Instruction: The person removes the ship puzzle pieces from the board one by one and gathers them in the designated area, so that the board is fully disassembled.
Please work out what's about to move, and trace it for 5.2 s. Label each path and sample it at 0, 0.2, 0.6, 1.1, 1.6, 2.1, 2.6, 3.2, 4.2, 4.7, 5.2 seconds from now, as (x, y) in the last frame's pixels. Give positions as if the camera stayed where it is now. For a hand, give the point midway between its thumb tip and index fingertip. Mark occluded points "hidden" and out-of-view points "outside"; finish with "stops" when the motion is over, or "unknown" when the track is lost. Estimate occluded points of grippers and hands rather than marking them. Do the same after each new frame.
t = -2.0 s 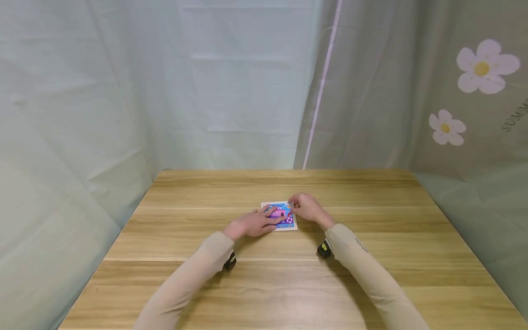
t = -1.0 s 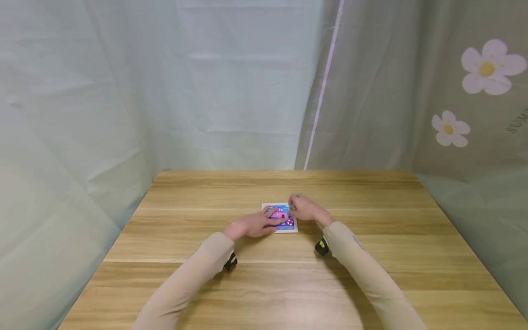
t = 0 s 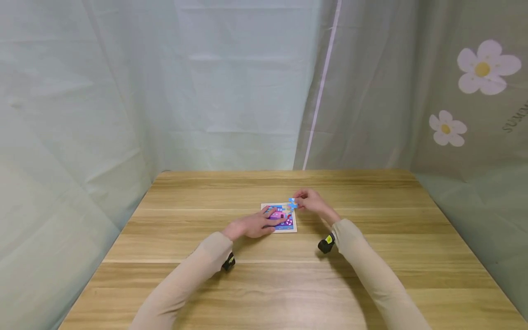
light blue corner puzzle piece: (293, 204) (298, 204) (308, 205) (313, 206) (313, 206) (313, 207) (314, 207) hidden (314, 206) stops
right hand: (285, 200) (290, 201) (300, 201) (305, 202) (306, 203) (306, 204) (304, 200) (295, 201) (277, 206) stops

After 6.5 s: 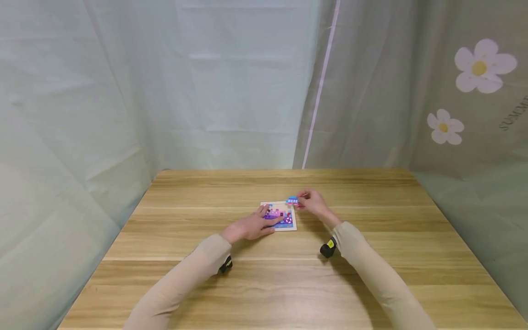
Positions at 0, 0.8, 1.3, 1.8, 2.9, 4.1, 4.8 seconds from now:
blue puzzle piece with ship cabin windows: (293, 202) (309, 201) (318, 202) (326, 202) (329, 203) (329, 203) hidden
right hand: (289, 199) (305, 198) (315, 199) (323, 200) (325, 202) (323, 195) (308, 195)

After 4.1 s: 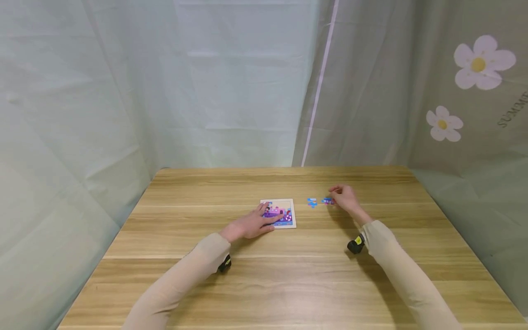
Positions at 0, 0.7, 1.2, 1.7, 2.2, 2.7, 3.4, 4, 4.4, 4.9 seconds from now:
right hand: (322, 193) (307, 193) (296, 194) (284, 197) (279, 200) (278, 200) (273, 200) (268, 199) stops

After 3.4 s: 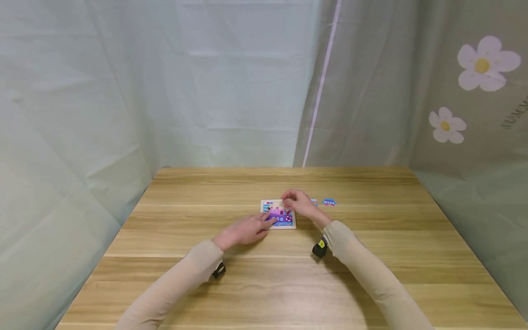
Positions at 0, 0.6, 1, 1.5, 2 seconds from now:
right hand: (274, 200) (268, 199) (266, 202) stops

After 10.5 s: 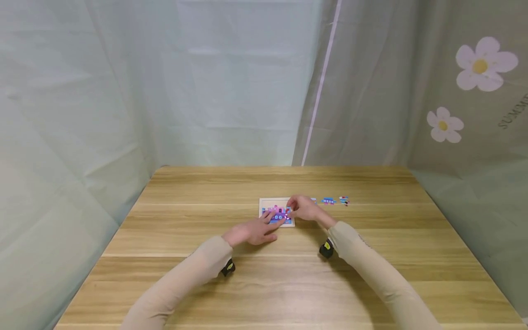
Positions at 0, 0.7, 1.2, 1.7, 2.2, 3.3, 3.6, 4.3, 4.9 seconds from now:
pink and purple edge puzzle piece: (285, 211) (287, 208) (302, 207) (310, 211) (314, 212) (315, 215) (315, 215) (315, 215) hidden
right hand: (279, 212) (279, 206) (295, 206) (303, 209) (306, 211) (309, 214) (308, 211) (300, 205) (288, 209)

